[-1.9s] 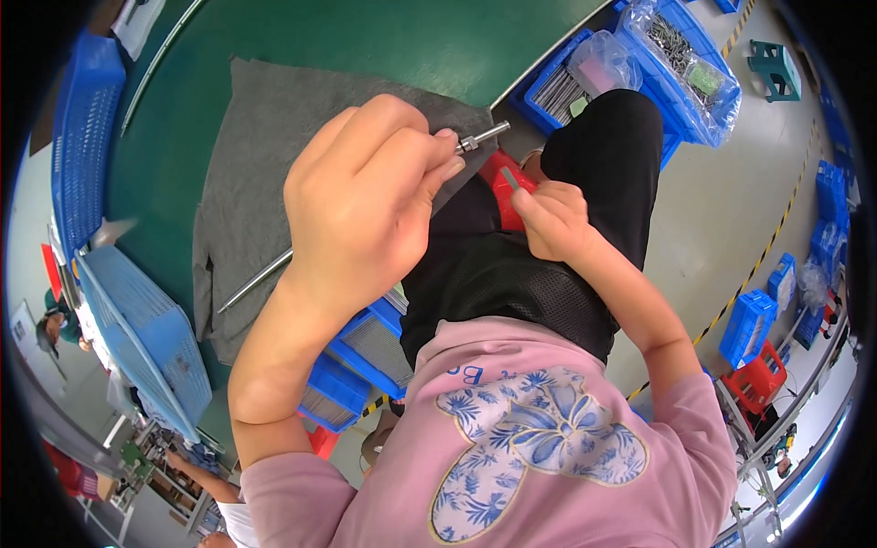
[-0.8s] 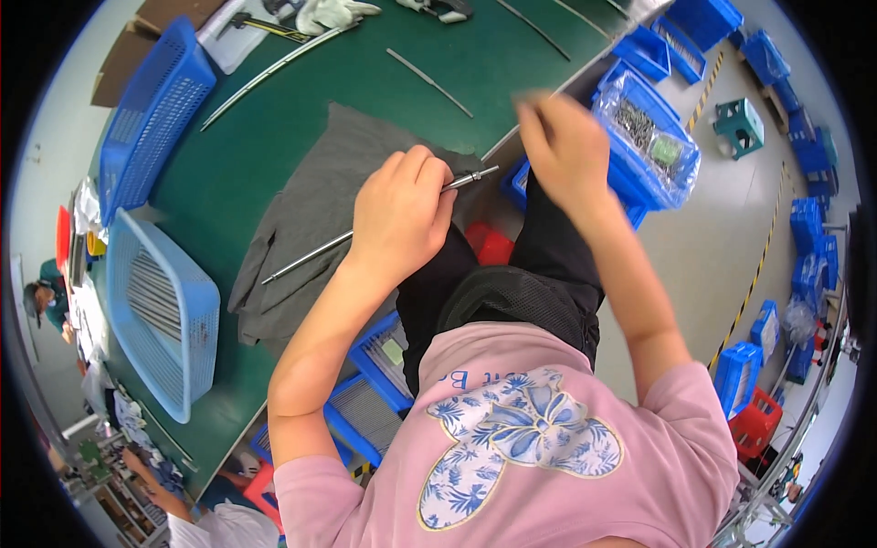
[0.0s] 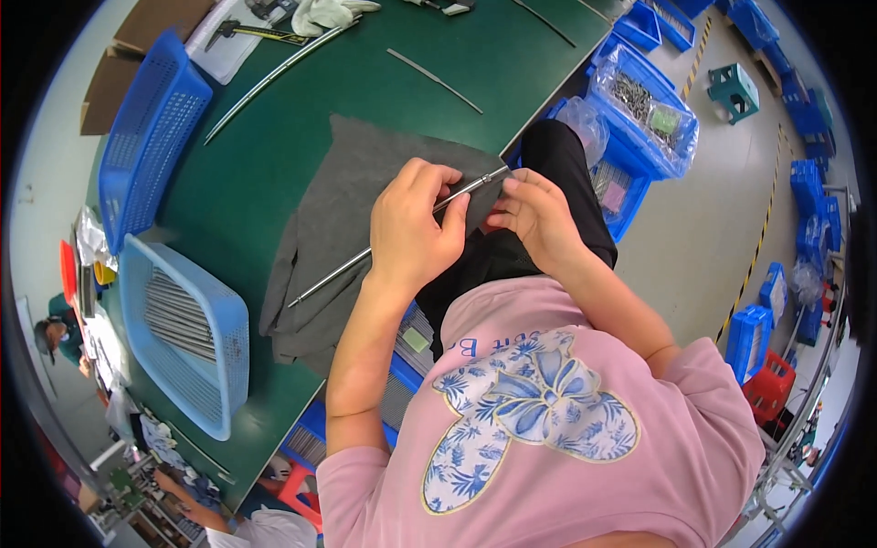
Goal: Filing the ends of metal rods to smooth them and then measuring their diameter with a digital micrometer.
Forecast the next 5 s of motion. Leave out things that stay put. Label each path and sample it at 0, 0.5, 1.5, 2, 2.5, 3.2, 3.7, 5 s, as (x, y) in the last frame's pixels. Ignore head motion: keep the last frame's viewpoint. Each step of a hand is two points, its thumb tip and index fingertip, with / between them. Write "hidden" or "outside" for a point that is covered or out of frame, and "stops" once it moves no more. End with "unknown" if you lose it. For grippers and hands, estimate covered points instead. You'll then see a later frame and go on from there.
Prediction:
steel rod with stepped end: (397, 234) (401, 239) (356, 211) (363, 216) (354, 204) (235, 231) (196, 221) (309, 248)
digital micrometer: (445, 4) outside outside (442, 3) (448, 7) (598, 43) (539, 84) (594, 135)
left hand: (460, 198)/(454, 186) (452, 207)/(457, 201) (397, 166)/(390, 160) (380, 207)/(373, 200) (361, 197)/(352, 201) (247, 217)/(239, 219) (263, 198)/(255, 202) (367, 203)/(391, 198)
right hand: (502, 185)/(495, 182) (486, 190)/(485, 191) (442, 7)/outside (459, 19)/outside (429, 18)/(422, 24) (547, 55)/(504, 50) (565, 62)/(502, 52) (577, 19)/(517, 36)

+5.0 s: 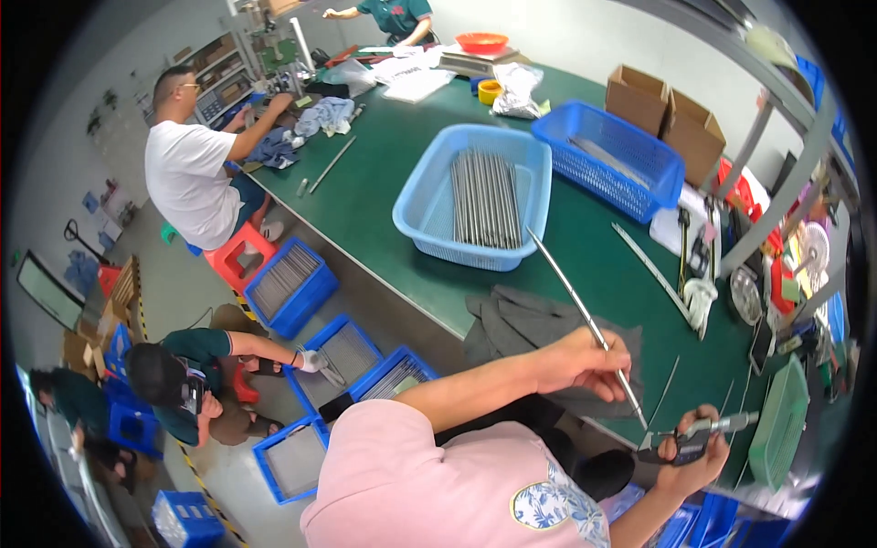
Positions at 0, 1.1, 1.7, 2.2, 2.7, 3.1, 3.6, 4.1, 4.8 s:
steel rod with stepped end: (589, 322) (612, 346) (612, 354) stops
digital micrometer: (693, 438) (676, 406) (673, 413) stops
left hand: (624, 357)/(621, 368) (621, 353)/(633, 359) (617, 362)/(628, 368) (618, 363)/(625, 368) (618, 366)/(625, 369) (619, 364)/(624, 369) (618, 365)/(623, 369) (614, 364)/(619, 365) (610, 374)/(612, 369)
right hand: (722, 432)/(705, 408) (714, 387)/(680, 385) (715, 393)/(673, 390) (713, 393)/(669, 389) (712, 394)/(669, 391) stops

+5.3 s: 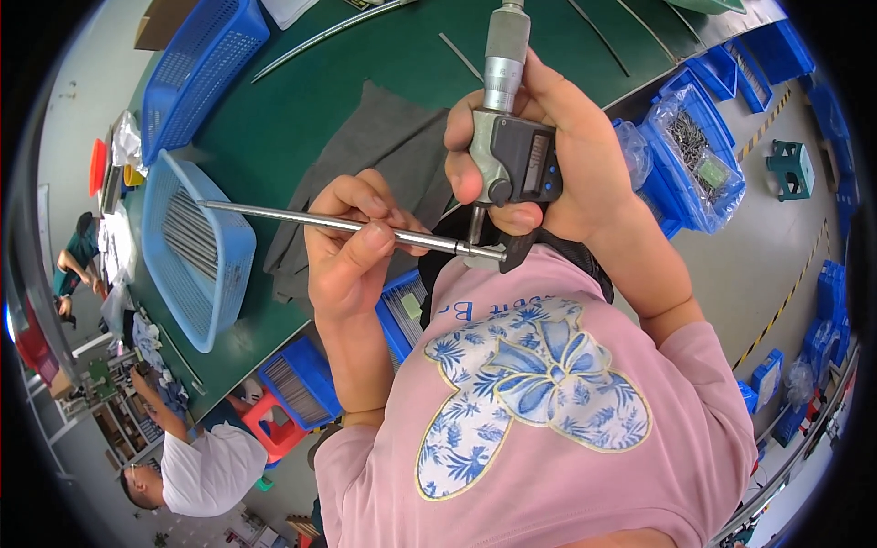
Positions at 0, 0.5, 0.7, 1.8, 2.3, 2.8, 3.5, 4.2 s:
steel rod with stepped end: (351, 225) (351, 222) (357, 221) (356, 225) (354, 234) (347, 216) (425, 177) (363, 166)
digital micrometer: (508, 151) (512, 150) (511, 153) (505, 156) (505, 164) (501, 138) (526, 34) (556, 132)
left hand: (384, 234)/(374, 209) (384, 228)/(380, 209) (387, 228)/(382, 208) (379, 232)/(374, 209) (376, 239)/(374, 218) (376, 227)/(375, 204) (427, 160)/(449, 169) (359, 156)/(385, 149)
right hand: (526, 50)/(454, 134) (533, 49)/(460, 139) (527, 50)/(458, 141) (528, 55)/(456, 146) (530, 63)/(455, 153) (523, 41)/(448, 137) outside (572, 101)/(509, 97)

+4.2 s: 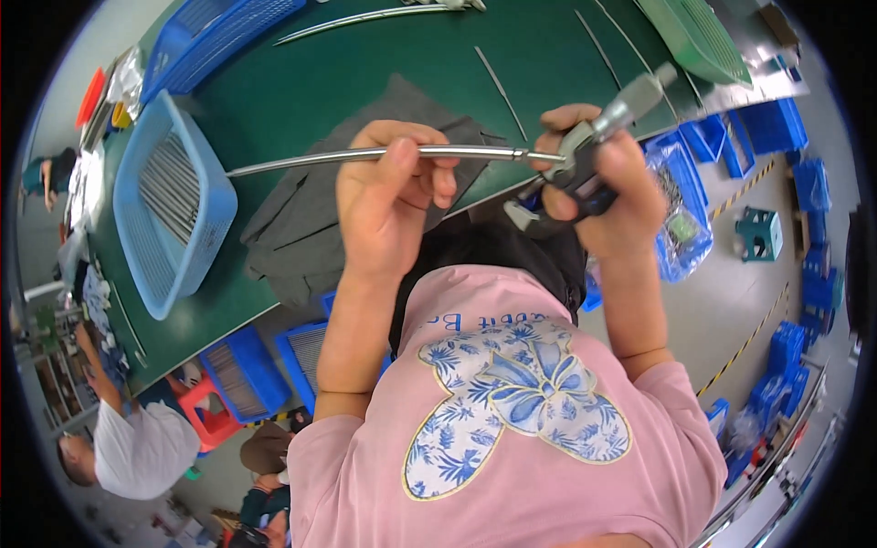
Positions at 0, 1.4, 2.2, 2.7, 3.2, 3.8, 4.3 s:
steel rod with stepped end: (395, 152) (415, 204) (406, 208) (407, 211) stops
digital micrometer: (586, 162) (590, 172) (582, 179) (576, 181) (575, 182) (571, 187) (568, 190)
left hand: (395, 141)/(419, 140) (434, 215)/(434, 198) (418, 224)/(414, 197) (426, 225)/(407, 203) (423, 229)/(407, 202) (414, 240)/(398, 207) (423, 233)/(407, 206)
right hand: (612, 138)/(547, 121) (625, 86)/(561, 131) (624, 92)/(531, 159) (611, 100)/(524, 158) (612, 98)/(528, 160) (600, 113)/(528, 158) (611, 108)/(516, 162)

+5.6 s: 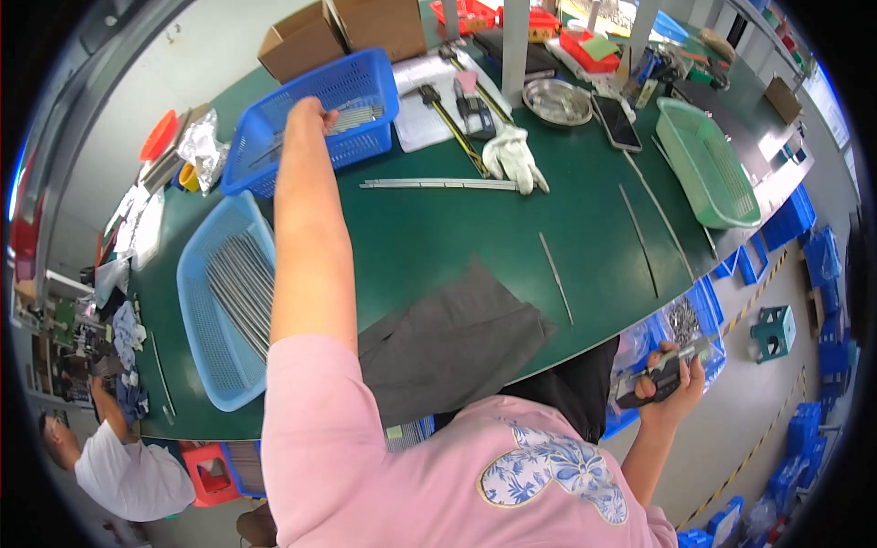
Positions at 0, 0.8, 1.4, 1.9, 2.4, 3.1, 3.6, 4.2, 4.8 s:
second steel rod with stepped end: (441, 184) (435, 173) (375, 231) (386, 224) (537, 322) (544, 352) (563, 369) (553, 366) (556, 368)
digital micrometer: (663, 375) (655, 371) (631, 356) (621, 365) (636, 338) (624, 366) (654, 367) (640, 367) (636, 373)
left hand: (317, 107)/(319, 105) (432, 177)/(435, 171) (414, 224)/(399, 224) (363, 202)/(368, 199) (417, 262)/(421, 230) (518, 335)/(512, 285) (524, 356)/(531, 342) (535, 364)/(535, 350) (532, 364)/(531, 352)
right hand: (699, 353)/(666, 341) (688, 356)/(656, 337) (659, 332)/(621, 318) (647, 349)/(612, 335) (609, 339)/(615, 317) (587, 359)/(601, 348) (712, 322)/(642, 340) (687, 309)/(622, 343) (688, 312)/(614, 353)

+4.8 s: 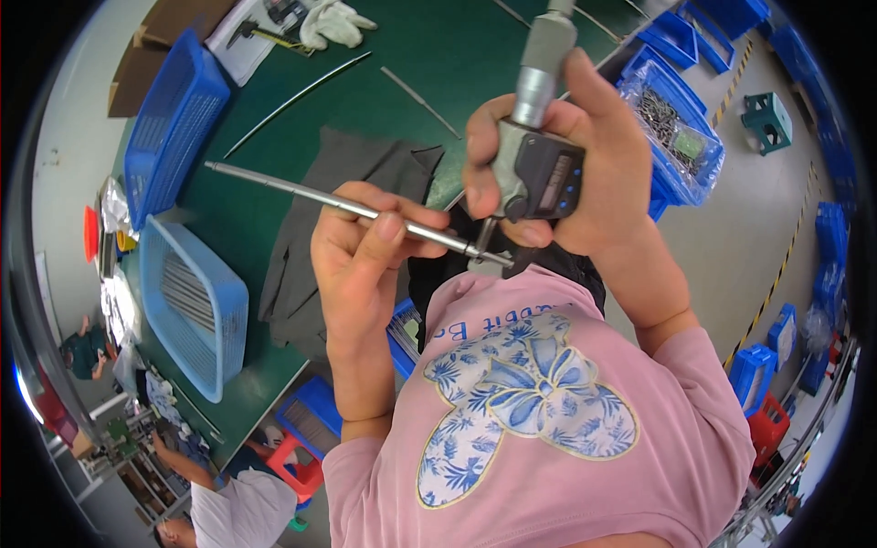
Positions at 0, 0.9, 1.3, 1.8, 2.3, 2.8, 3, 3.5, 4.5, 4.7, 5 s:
digital micrometer: (534, 164) (511, 163) (527, 163) (528, 162) (509, 168) (523, 169) (523, 170) (508, 172) (515, 174) stops
left hand: (384, 215)/(389, 201) (366, 217)/(371, 200) (380, 216)/(387, 203) (381, 215)/(387, 202) (371, 221)/(376, 204) (378, 220)/(383, 207) (382, 221)/(385, 205) (367, 225)/(371, 209) (365, 226)/(371, 209) (373, 226)/(377, 209) (373, 232)/(380, 210)
right hand: (574, 47)/(474, 149) (543, 57)/(447, 153) (565, 55)/(455, 139) (569, 58)/(457, 138) (539, 63)/(448, 157) (557, 66)/(453, 143) (561, 60)/(449, 141) (537, 63)/(441, 165) (552, 67)/(451, 159) (566, 66)/(450, 143) (564, 64)/(453, 153)

